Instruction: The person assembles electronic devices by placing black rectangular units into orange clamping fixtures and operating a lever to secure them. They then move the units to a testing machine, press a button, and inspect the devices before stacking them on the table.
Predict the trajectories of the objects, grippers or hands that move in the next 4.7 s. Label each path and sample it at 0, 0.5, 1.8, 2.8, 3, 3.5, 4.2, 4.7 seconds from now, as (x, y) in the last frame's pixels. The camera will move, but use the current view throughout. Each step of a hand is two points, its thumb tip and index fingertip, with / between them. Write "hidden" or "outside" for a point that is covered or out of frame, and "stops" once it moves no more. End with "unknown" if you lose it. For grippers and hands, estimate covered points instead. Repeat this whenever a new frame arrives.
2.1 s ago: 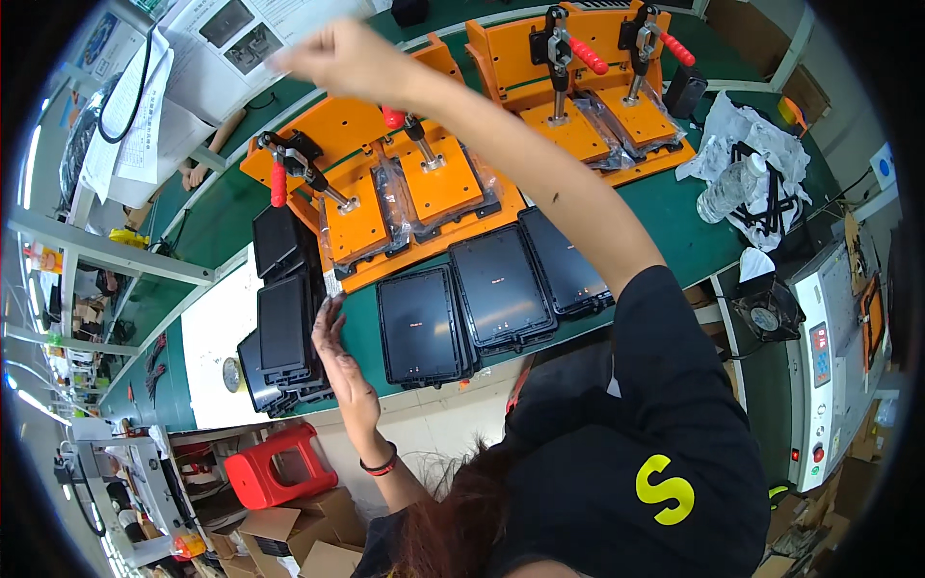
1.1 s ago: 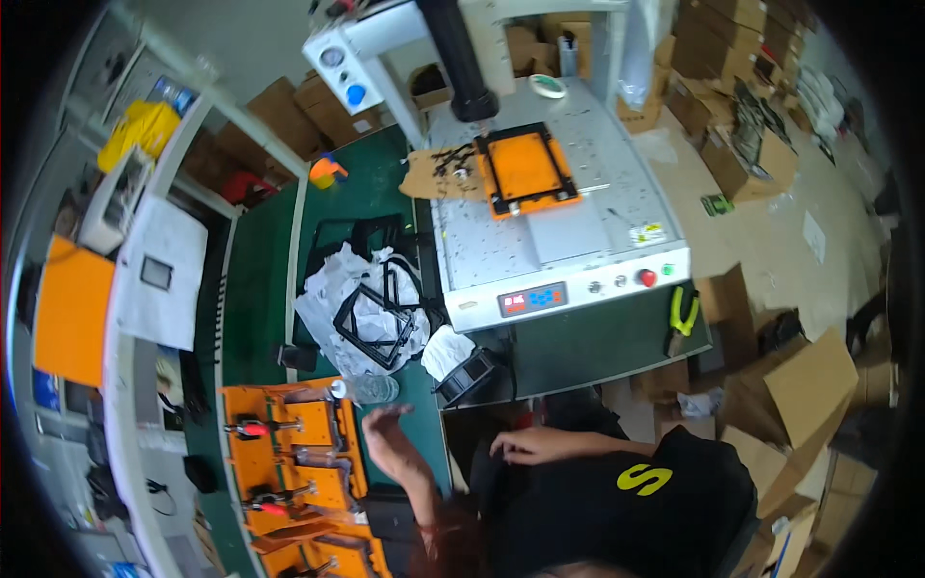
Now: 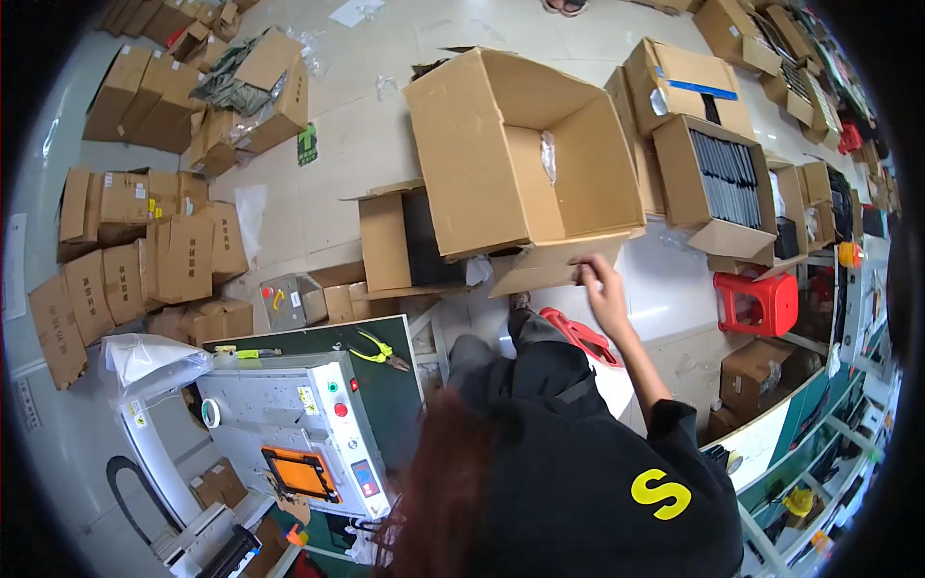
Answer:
stack of black panels: (431, 246) (431, 246) (463, 270) (443, 262) (446, 264) (446, 259) (445, 255) (439, 249)
left hand: (430, 427)/(434, 427) (430, 394)/(434, 394) (454, 401)/(458, 401) (450, 281)/(442, 272) (445, 284)/(448, 266) (445, 286)/(450, 268) (443, 284)/(448, 266) (456, 273)/(439, 263)
right hand: (581, 267)/(571, 265) (427, 297)/(428, 295) (462, 243)/(470, 239) (443, 258)/(461, 254) (452, 260)/(467, 261) (455, 256)/(476, 257) (452, 258)/(475, 246) (441, 236)/(461, 214)

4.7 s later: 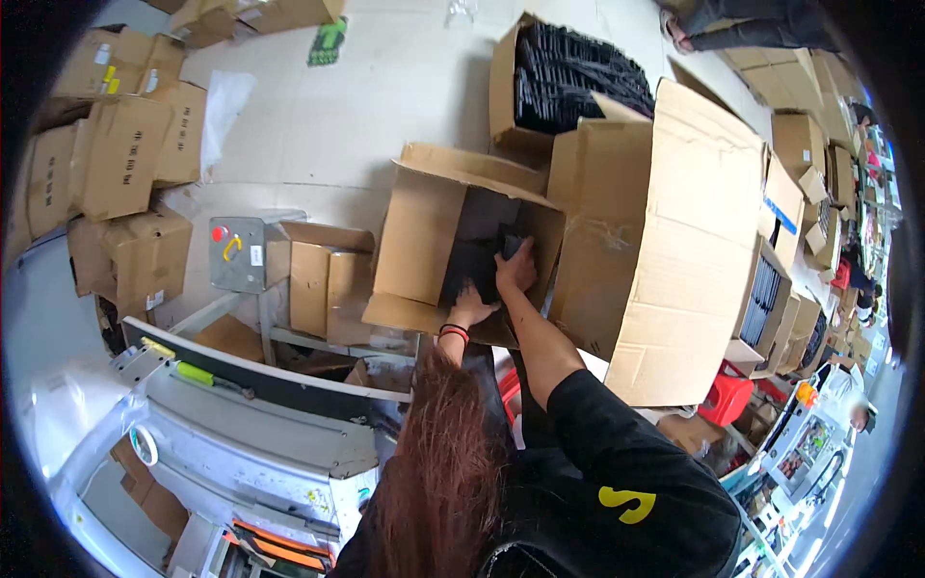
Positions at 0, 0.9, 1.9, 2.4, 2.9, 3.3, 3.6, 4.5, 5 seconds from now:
stack of black panels: (483, 264) outside outside (457, 538) (417, 496) (410, 484) (411, 488) (422, 507) (417, 503)
left hand: (493, 301)/(470, 275) (441, 503)/(379, 474) (461, 552)/(473, 526) (429, 500)/(431, 474) (439, 450)/(413, 451) (436, 447)/(428, 432) (430, 450)/(429, 431) (438, 471)/(446, 448) (429, 468)/(446, 442)
right hand: (495, 252)/(530, 236) (491, 513)/(522, 436) (572, 570)/(511, 557) (459, 493)/(441, 461) (429, 444)/(406, 409) (416, 434)/(393, 415) (418, 437)/(398, 414) (408, 444)/(389, 420) (430, 445)/(408, 423)

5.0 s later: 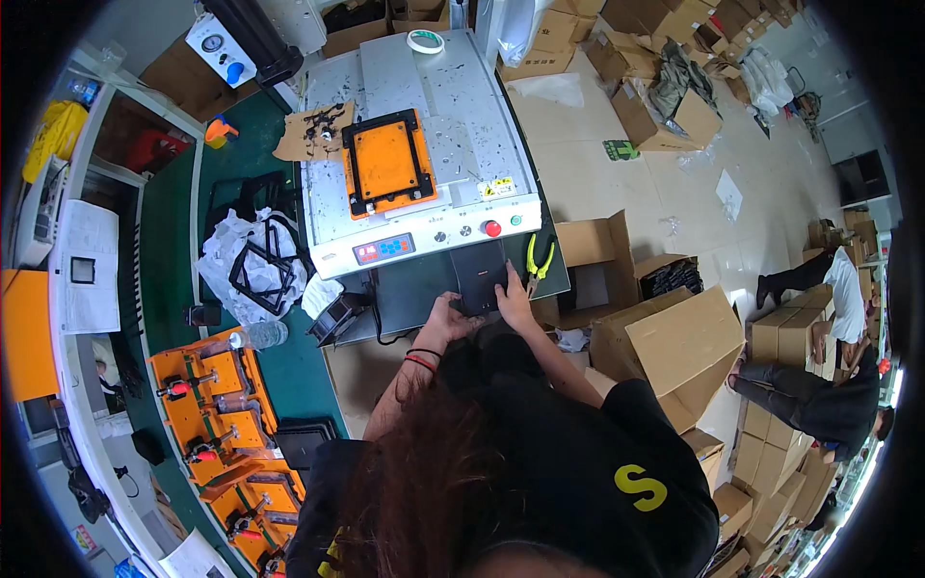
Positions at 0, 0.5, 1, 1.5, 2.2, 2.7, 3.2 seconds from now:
single black panel: hidden hidden hidden (483, 278) (544, 254) (461, 256) (477, 347)
black rectangular plastic frame: (387, 160) (387, 160) (387, 160) (388, 161) (380, 153) (393, 276) (432, 405)
left hand: (459, 295)/(479, 304) (458, 279)/(458, 269) (445, 284)/(447, 277) (357, 159)/(346, 156) (342, 147)/(353, 134) (344, 307)/(348, 260) (426, 465)/(410, 354)
right hand: (496, 283)/(508, 261) (494, 275)/(511, 254) (466, 306)/(507, 267) (478, 323)/(504, 276) (590, 277)/(527, 258) (503, 320)/(464, 246) (549, 380)/(470, 338)

